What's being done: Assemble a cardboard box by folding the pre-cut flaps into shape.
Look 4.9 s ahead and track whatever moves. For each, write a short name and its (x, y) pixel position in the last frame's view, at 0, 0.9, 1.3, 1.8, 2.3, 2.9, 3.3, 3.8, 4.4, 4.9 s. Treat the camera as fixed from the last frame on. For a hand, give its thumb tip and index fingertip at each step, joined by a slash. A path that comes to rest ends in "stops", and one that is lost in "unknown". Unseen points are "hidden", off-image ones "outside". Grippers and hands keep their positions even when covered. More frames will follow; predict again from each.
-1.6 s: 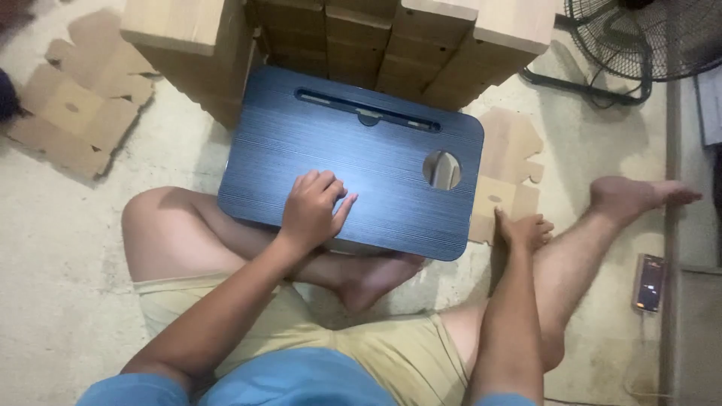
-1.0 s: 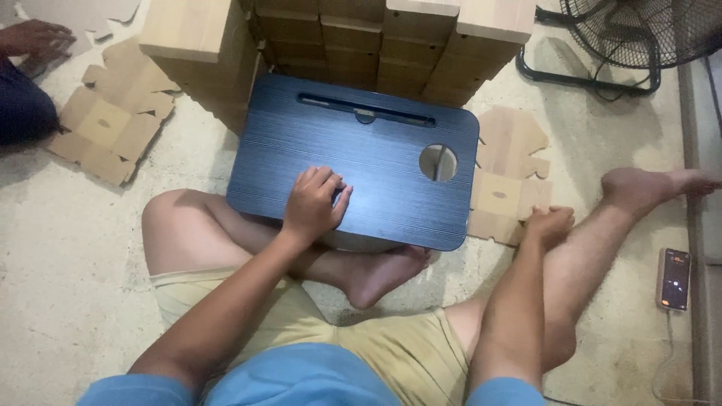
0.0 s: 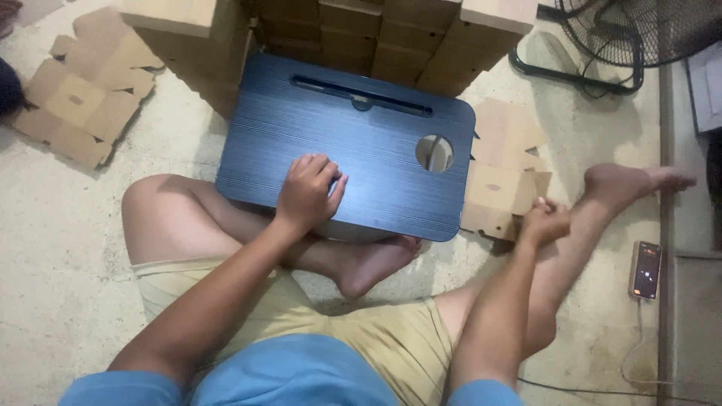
die-cut cardboard box with white inside: (503, 174) (383, 177) (333, 176) (340, 177) (340, 175) (335, 167) (334, 169) (336, 170) (357, 182) (374, 176)
left hand: (343, 176)/(336, 180) (373, 311)/(374, 302) (381, 203)/(373, 164) (389, 211)/(388, 169) (387, 207)/(388, 168) (379, 187)/(382, 152) (376, 194)/(386, 161) (379, 195)/(386, 158) (371, 194)/(378, 160) (329, 155)/(350, 140)
right hand: (543, 200)/(548, 201) (382, 244)/(378, 244) (369, 244)/(382, 227) (403, 227)/(443, 206) (401, 232)/(444, 219) (361, 227)/(383, 190) (370, 180)/(397, 146) (366, 208)/(393, 173) (428, 229)/(442, 194) (441, 219)/(429, 184)

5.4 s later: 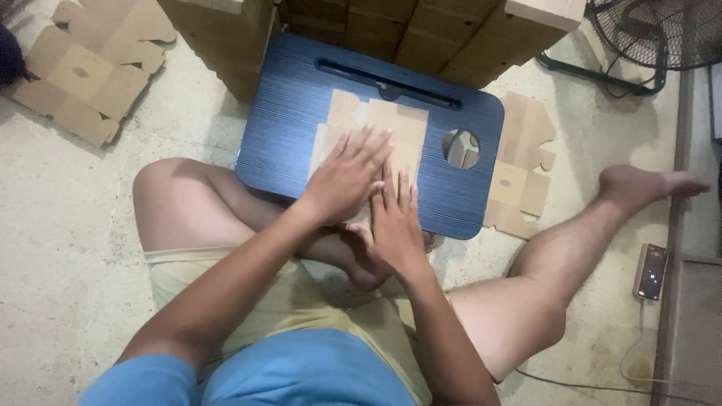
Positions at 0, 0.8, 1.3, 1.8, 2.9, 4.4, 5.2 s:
die-cut cardboard box with white inside: (370, 160) (373, 164) (373, 167) (372, 165) (385, 165) (408, 171) (399, 174)
left hand: (385, 185)/(391, 144) (382, 188)/(394, 150) (386, 189)/(352, 139) (395, 189)/(354, 136) (443, 181)/(430, 147) (401, 186)/(396, 148) (386, 230)/(353, 169)
right hand: (347, 225)/(373, 185) (372, 193)/(407, 152) (372, 237)/(411, 192) (372, 228)/(415, 184) (480, 208)/(430, 169) (426, 194)/(433, 164) (420, 194)/(402, 176)

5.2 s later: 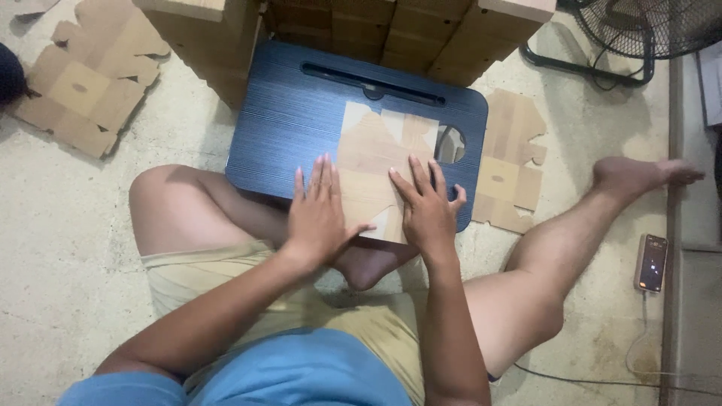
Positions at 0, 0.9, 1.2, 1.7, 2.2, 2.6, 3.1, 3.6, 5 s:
die-cut cardboard box with white inside: (386, 171) (351, 169) (351, 174) (336, 171) (333, 170) (333, 170) (332, 171) (330, 169) (347, 167)
left hand: (375, 227)/(340, 168) (386, 205)/(393, 178) (401, 204)/(412, 171) (388, 198)/(402, 174) (395, 202)/(397, 178) (396, 207)/(396, 179) (398, 207)/(401, 177) (396, 208)/(399, 176) (373, 193)/(371, 155)
right hand: (407, 190)/(389, 174) (397, 208)/(441, 163) (438, 208)/(456, 169) (433, 245)/(410, 206) (406, 206)/(433, 164) (417, 223)/(432, 159) (412, 181)/(419, 160) (407, 215)/(424, 182) (373, 197)/(395, 165)

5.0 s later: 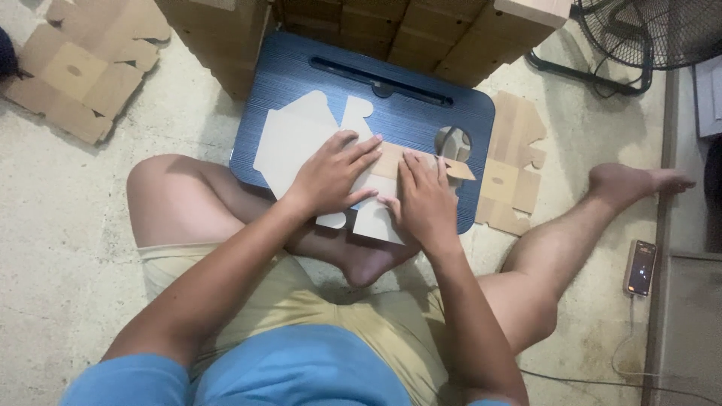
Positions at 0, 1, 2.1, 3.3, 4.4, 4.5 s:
die-cut cardboard box with white inside: (354, 166) (345, 163) (366, 167) (373, 176) stops
left hand: (380, 193)/(378, 155) (377, 195)/(379, 151) (348, 180)/(349, 151) (339, 172)/(356, 148) (308, 156)/(309, 148) (308, 157)/(308, 148)
right hand: (379, 197)/(402, 165) (394, 204)/(408, 162) (358, 132)/(378, 97) (359, 198)/(364, 172) (329, 138)/(350, 105) (329, 125)/(345, 96)

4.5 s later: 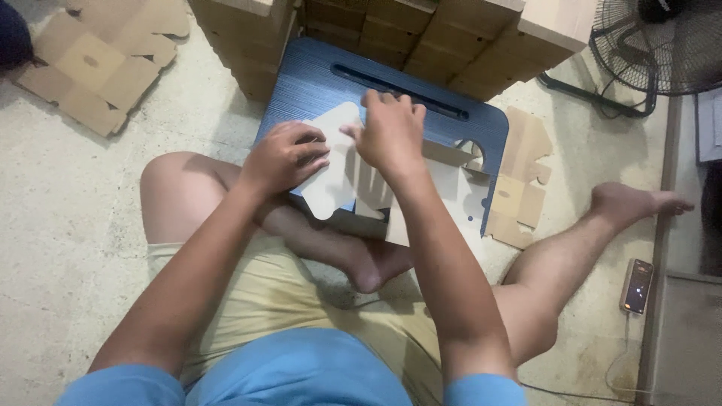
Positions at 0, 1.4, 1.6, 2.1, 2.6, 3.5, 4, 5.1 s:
die-cut cardboard box with white inside: (389, 180) (386, 182) (388, 178) (389, 178) (385, 172) (388, 157) (387, 157) (392, 150)
left hand: (324, 161)/(325, 152) (324, 161)/(313, 129) (322, 154)/(317, 143) (324, 184)/(320, 143) (315, 173)/(311, 143) (408, 187)/(408, 192) (410, 192)/(413, 196) (406, 199)/(407, 197)
right hand: (348, 132)/(366, 104) (317, 212)/(326, 178) (334, 189)/(338, 173) (338, 189)/(347, 151) (398, 225)/(407, 168) (453, 207)/(462, 209) (437, 195)/(443, 196) (428, 201)/(422, 201)

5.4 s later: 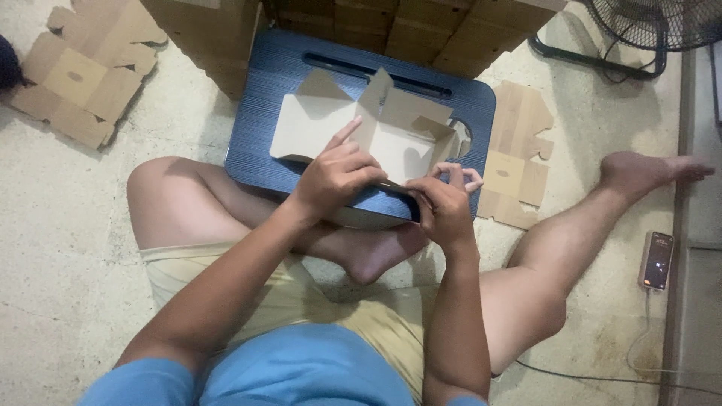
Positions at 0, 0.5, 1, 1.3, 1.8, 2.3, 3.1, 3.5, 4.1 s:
die-cut cardboard box with white inside: (372, 134) (379, 136) (390, 129) (373, 129) (406, 148) (408, 151) stops
left hand: (388, 179)/(385, 177) (407, 189)/(406, 185) (381, 184)/(375, 162) (363, 205)/(370, 185) (336, 169)/(336, 166) (357, 183)/(360, 182) (355, 184)/(351, 181) (368, 180)/(369, 178) (367, 178)/(372, 176)
right hand: (408, 186)/(404, 188) (408, 185)/(408, 185) (421, 195)/(402, 191) (393, 194)/(377, 189) (399, 185)/(400, 183) (392, 190)/(386, 188) (398, 191)/(390, 190) (388, 196)/(392, 183) (411, 178)/(410, 184)

